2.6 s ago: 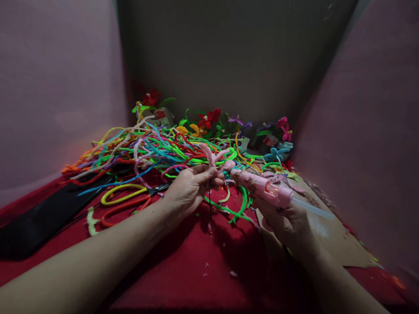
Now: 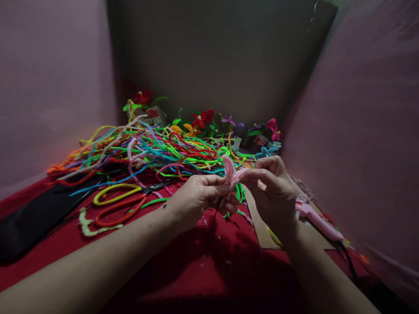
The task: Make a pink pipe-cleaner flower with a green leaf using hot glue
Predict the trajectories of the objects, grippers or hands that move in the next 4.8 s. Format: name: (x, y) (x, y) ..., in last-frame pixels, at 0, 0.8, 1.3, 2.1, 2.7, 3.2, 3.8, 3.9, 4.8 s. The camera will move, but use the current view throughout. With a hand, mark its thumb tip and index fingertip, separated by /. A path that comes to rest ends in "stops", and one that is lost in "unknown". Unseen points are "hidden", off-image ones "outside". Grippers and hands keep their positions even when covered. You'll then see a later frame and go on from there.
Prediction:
pink pipe-cleaner flower on a wire stem: (229, 174) (232, 174) (233, 177) (237, 180) (237, 180) (234, 168) (237, 170) (234, 169) (242, 178)
pink pipe-cleaner petal: (244, 174) (244, 177) (244, 182) hidden hidden hidden (250, 172) (248, 174) (253, 189)
left hand: (235, 187)/(236, 193) (234, 185)/(236, 194) (234, 188)/(238, 194) (236, 194)/(231, 208) (231, 197)/(228, 209) (230, 178)/(228, 190) (229, 180)/(222, 192) (226, 179)/(222, 191) (233, 186)/(236, 195)
right hand: (246, 177)/(241, 178) (240, 182)/(240, 178) (241, 186)/(245, 181) (241, 188)/(242, 192) (242, 191)/(241, 194) (245, 175)/(241, 173) (243, 174)/(241, 178) (242, 174)/(240, 177) (235, 184)/(231, 189)

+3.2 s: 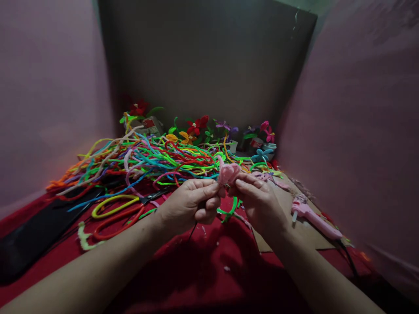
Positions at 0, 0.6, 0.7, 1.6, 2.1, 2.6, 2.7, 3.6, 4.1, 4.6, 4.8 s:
pink pipe-cleaner flower on a wire stem: (227, 174) (229, 176) (226, 175) (235, 183) (233, 183) (223, 177) (222, 176) (220, 189) (226, 176) (231, 182) (230, 183)
pink pipe-cleaner petal: hidden (242, 178) (240, 179) (245, 194) (242, 195) (236, 186) (235, 184) hidden hidden hidden hidden
left hand: (223, 184)/(221, 197) (222, 186)/(216, 199) (219, 186)/(216, 198) (226, 192)/(230, 201) (223, 202)/(226, 205) (220, 193)/(220, 206) (223, 191)/(221, 208) (223, 204)/(207, 223) (225, 190)/(220, 209) (229, 201)/(226, 210) (225, 202)/(226, 208)
right hand: (238, 180)/(234, 179) (235, 179)/(233, 184) (234, 180)/(232, 182) (227, 190)/(223, 195) (228, 192)/(228, 193) (222, 202)/(222, 194) (233, 199)/(231, 187) (239, 183)/(232, 189) (238, 195)/(238, 189) (236, 192)/(232, 198) (233, 188)/(231, 196)

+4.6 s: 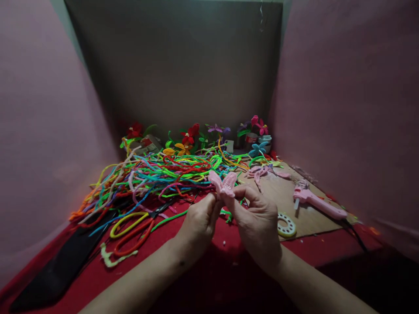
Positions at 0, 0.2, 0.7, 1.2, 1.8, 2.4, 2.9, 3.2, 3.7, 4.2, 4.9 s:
pink hot glue gun: (312, 199) (312, 199) (312, 199) (312, 199) (312, 199) (312, 199) (312, 199) (312, 199) (309, 196) (273, 158) (228, 180)
pink pipe-cleaner flower on a wire stem: (223, 185) (221, 186) (216, 180) (210, 174) (207, 172) (214, 179) (219, 182) (219, 181) (209, 174) (192, 167) (178, 164)
pink pipe-cleaner petal: (257, 175) (257, 175) (257, 175) (257, 175) (251, 168) (232, 183) (248, 193) (243, 193) (232, 184) (213, 173) (196, 168)
left hand: (223, 203)/(224, 211) (220, 204)/(224, 209) (218, 193)/(215, 214) (212, 187)/(210, 208) (210, 184)/(213, 198) (220, 190)/(225, 201) (227, 198)/(231, 210) (225, 197)/(226, 211) (217, 189)/(216, 198) (199, 179)/(201, 185) (187, 174)/(190, 178)
right hand: (226, 194)/(224, 200) (223, 191)/(223, 198) (261, 173)/(258, 178) (265, 166)/(266, 169) (250, 175)/(253, 180) (227, 197)/(226, 194) (238, 205)/(237, 206) (250, 207)/(244, 206) (312, 200)/(308, 189) (268, 167)/(261, 168) (226, 192)/(216, 181)

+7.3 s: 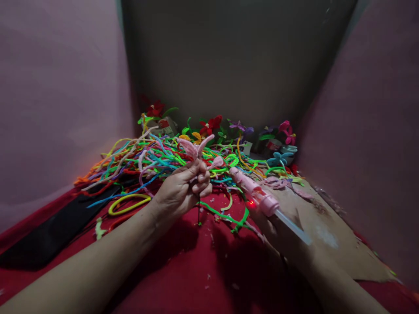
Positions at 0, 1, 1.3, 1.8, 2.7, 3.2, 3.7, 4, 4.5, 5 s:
pink hot glue gun: (257, 194) (347, 238) stops
pink pipe-cleaner flower on a wire stem: (196, 150) (209, 157) (220, 165) (223, 172) (233, 181) (234, 183) (239, 189) (247, 197) stops
pink pipe-cleaner petal: (217, 162) (233, 172) (245, 187) (258, 194) (254, 183) (248, 186) (257, 192) hidden hidden hidden
left hand: (202, 166)/(204, 171) (214, 176)/(217, 183) (222, 186)/(225, 197) (224, 186)/(231, 200) (236, 193)/(243, 214) (236, 193)/(239, 216) (244, 204)/(231, 224) (248, 215)/(231, 238) (244, 208)/(231, 234) (244, 210)/(228, 238)
right hand: (255, 211)/(248, 204) (299, 224)/(288, 218) (250, 205)/(253, 177) (265, 198)/(264, 195) (255, 191)/(251, 188) (250, 194)/(249, 196) (252, 202)/(251, 191) (269, 206)/(262, 210) (256, 221)/(262, 207) (262, 215)/(260, 224)

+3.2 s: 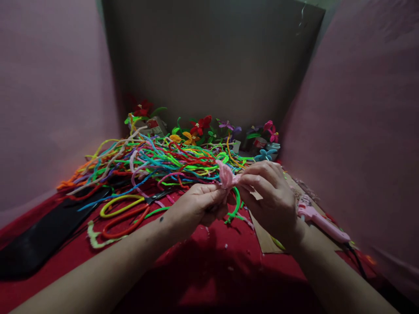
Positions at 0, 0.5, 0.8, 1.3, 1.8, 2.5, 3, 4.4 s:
pink pipe-cleaner flower on a wire stem: (227, 177) (231, 182) (238, 188) (237, 184) (237, 185) (241, 191) (239, 192) (220, 164)
pink pipe-cleaner petal: (238, 179) (246, 184) hidden hidden hidden (261, 192) (256, 190) hidden
yellow and white thread spool: (278, 243) (278, 243) (278, 243) (278, 243) (278, 243) (278, 243) (278, 243) (278, 233)
left hand: (229, 186)/(232, 206) (235, 195)/(225, 214) (239, 203)/(226, 224) (235, 198)/(225, 221) (236, 200)/(223, 226) (239, 205)/(227, 224) (236, 205)/(224, 226) (223, 176)/(217, 189)
right hand: (240, 186)/(239, 187) (242, 193)/(241, 183) (256, 195)/(250, 197) (246, 206)/(250, 194) (250, 201)/(249, 208) (245, 209)/(244, 214) (240, 212)/(240, 207) (281, 230)/(273, 212)

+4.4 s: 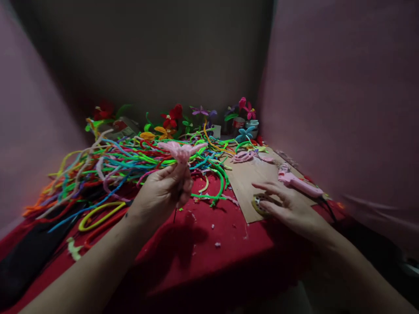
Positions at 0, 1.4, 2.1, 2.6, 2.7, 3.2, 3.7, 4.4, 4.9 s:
pink pipe-cleaner flower on a wire stem: (183, 153) (170, 154) (179, 157) (183, 161) (187, 164) (192, 164) (193, 163) (197, 162) (202, 160)
yellow and white thread spool: (261, 204) (198, 178) (211, 190) hidden hidden hidden hidden (208, 190) (210, 188)
left hand: (188, 163)/(186, 178) (176, 158)/(181, 167) (182, 161)/(189, 177) (189, 164)/(194, 175) (191, 165)/(196, 180) (195, 170)/(198, 186) (194, 167)/(199, 185) (194, 173)/(193, 193) (199, 178)/(199, 175)
right hand: (258, 201)/(251, 187) (200, 186)/(185, 163) (202, 186)/(201, 193) (195, 177)/(197, 183) (193, 175)/(194, 183) (194, 171)/(195, 172) (194, 171)/(192, 175) (196, 172)/(189, 176) (198, 170)/(193, 170)

